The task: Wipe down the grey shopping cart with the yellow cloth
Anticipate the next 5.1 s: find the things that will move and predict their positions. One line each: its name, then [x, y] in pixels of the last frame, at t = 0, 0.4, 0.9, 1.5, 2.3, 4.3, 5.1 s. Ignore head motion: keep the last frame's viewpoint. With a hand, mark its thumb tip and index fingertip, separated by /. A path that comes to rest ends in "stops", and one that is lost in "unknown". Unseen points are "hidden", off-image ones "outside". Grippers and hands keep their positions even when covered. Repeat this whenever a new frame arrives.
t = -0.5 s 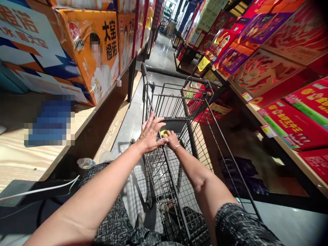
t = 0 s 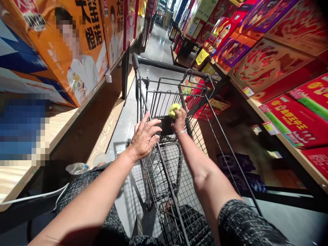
grey shopping cart: [183, 150] [182, 145] [183, 145] [178, 138] [182, 142] stops
yellow cloth: [174, 110] [188, 114] [182, 126] [186, 126] [158, 132] hidden [179, 164]
left hand: [160, 136]/[161, 132] [160, 136]/[161, 133] [161, 137]/[162, 133] [158, 120]/[160, 114] [163, 114]/[161, 109] [174, 123]/[167, 121] [174, 122]/[170, 120]
right hand: [174, 121]/[173, 111] [186, 121]/[190, 113] [184, 130]/[185, 124] [185, 131]/[183, 127] [155, 141]/[154, 131] unknown

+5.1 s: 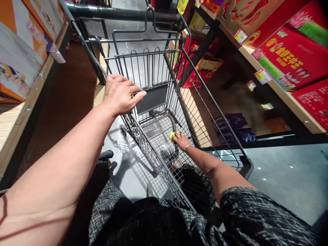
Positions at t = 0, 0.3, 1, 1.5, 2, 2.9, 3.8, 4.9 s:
grey shopping cart: [163, 115] [163, 115] [160, 115] [160, 116] [159, 115] [157, 117] [155, 124] [143, 127]
yellow cloth: [173, 136] [196, 99] [174, 139] [155, 144] [175, 133] [199, 121] [158, 166] hidden
left hand: [145, 92]/[146, 93] [147, 95]/[146, 92] [163, 121]/[162, 113] [160, 115]/[159, 105] [161, 114]/[163, 96] [169, 129]/[173, 112] [167, 134]/[167, 124] [137, 124]/[143, 123]
right hand: [178, 141]/[171, 138] [193, 111]/[188, 106] [175, 150]/[170, 140] [156, 155]/[149, 138] unknown

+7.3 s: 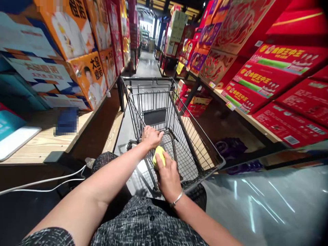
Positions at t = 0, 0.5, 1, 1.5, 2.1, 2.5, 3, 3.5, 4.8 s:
grey shopping cart: [164, 133] [168, 134] [166, 128] [163, 125] [154, 123] [143, 117] [136, 116] [148, 122] [161, 124]
yellow cloth: [159, 156] [177, 159] [203, 143] [176, 118] [137, 119] [137, 121] [132, 120] [149, 131] [133, 125]
left hand: [164, 132]/[158, 136] [151, 118]/[150, 118] [164, 131]/[162, 121] [136, 120]/[133, 121] [128, 115]/[135, 105] [130, 117]/[139, 107] [112, 111]/[129, 100] [112, 107]/[134, 112] [122, 112]/[131, 117]
right hand: [164, 170]/[157, 153] [182, 169]/[174, 156] [206, 151]/[203, 140] [176, 126]/[177, 115] [136, 129]/[133, 117] [137, 127]/[134, 118] [130, 128]/[127, 119] [153, 133]/[147, 134] [137, 132]/[131, 132]

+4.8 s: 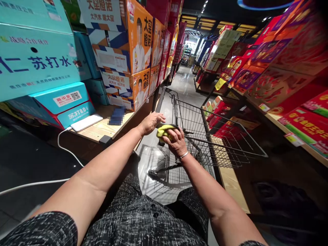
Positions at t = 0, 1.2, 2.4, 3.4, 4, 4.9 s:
yellow cloth: [165, 131] [216, 141] [176, 151] [184, 133] [209, 143] [190, 135]
left hand: [163, 118]/[166, 123] [167, 132]/[170, 123] [173, 135]/[173, 132] [175, 135]/[173, 131] [175, 134]/[174, 128] [173, 133]/[180, 125]
right hand: [167, 139]/[162, 137] [211, 146]/[214, 139] [178, 152]/[177, 147] [184, 141]/[185, 131] [208, 147]/[209, 139] [189, 140]/[189, 132]

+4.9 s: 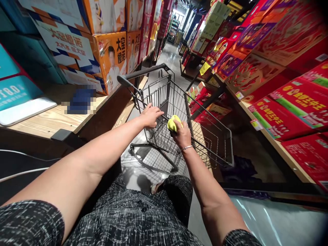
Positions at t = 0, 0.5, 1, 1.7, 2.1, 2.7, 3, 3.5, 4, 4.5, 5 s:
yellow cloth: [174, 124] [155, 140] [166, 122] [169, 134] [169, 138] [178, 131] [187, 135] [193, 144] [167, 150] [196, 142] [179, 159]
left hand: [156, 122]/[163, 113] [152, 116]/[161, 112] [151, 117]/[162, 113] [152, 116]/[160, 113] [160, 122]/[169, 114] [162, 125]/[171, 119] [159, 120]/[167, 115] [165, 123]/[173, 119] [167, 125]/[175, 123] [169, 127]/[176, 121] [177, 138]/[188, 134]
right hand: [173, 129]/[172, 120] [155, 144]/[153, 145] [167, 131]/[159, 127] [171, 142]/[165, 139] [170, 146]/[166, 141] [178, 140]/[173, 136] [189, 142]/[184, 136] [196, 151]/[191, 141] [163, 152]/[164, 147] [192, 153]/[188, 145] [181, 163]/[178, 164]

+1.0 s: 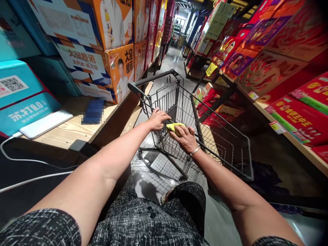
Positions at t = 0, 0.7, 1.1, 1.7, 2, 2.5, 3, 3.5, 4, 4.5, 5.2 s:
yellow cloth: [175, 128] [179, 140] [178, 144] [188, 137] [198, 141] [206, 151] [177, 157] [209, 149] [191, 167] [197, 167] [200, 159]
left hand: [160, 123]/[171, 120] [160, 123]/[169, 119] [170, 129]/[178, 120] [172, 131]/[180, 125] [168, 126]/[176, 121] [175, 129]/[182, 125] [176, 131]/[185, 129] [178, 133]/[186, 127] [188, 145]/[199, 140] [183, 140]/[191, 135] [186, 154]/[197, 149]
right hand: [176, 137]/[169, 134] [181, 149]/[175, 145] [180, 152]/[175, 148] [188, 147]/[183, 142] [201, 150]/[195, 142] [209, 159]/[204, 148] [173, 159]/[173, 153] [205, 161]/[200, 153] [192, 171]/[190, 171] [196, 176]/[192, 171] [203, 170]/[197, 158]

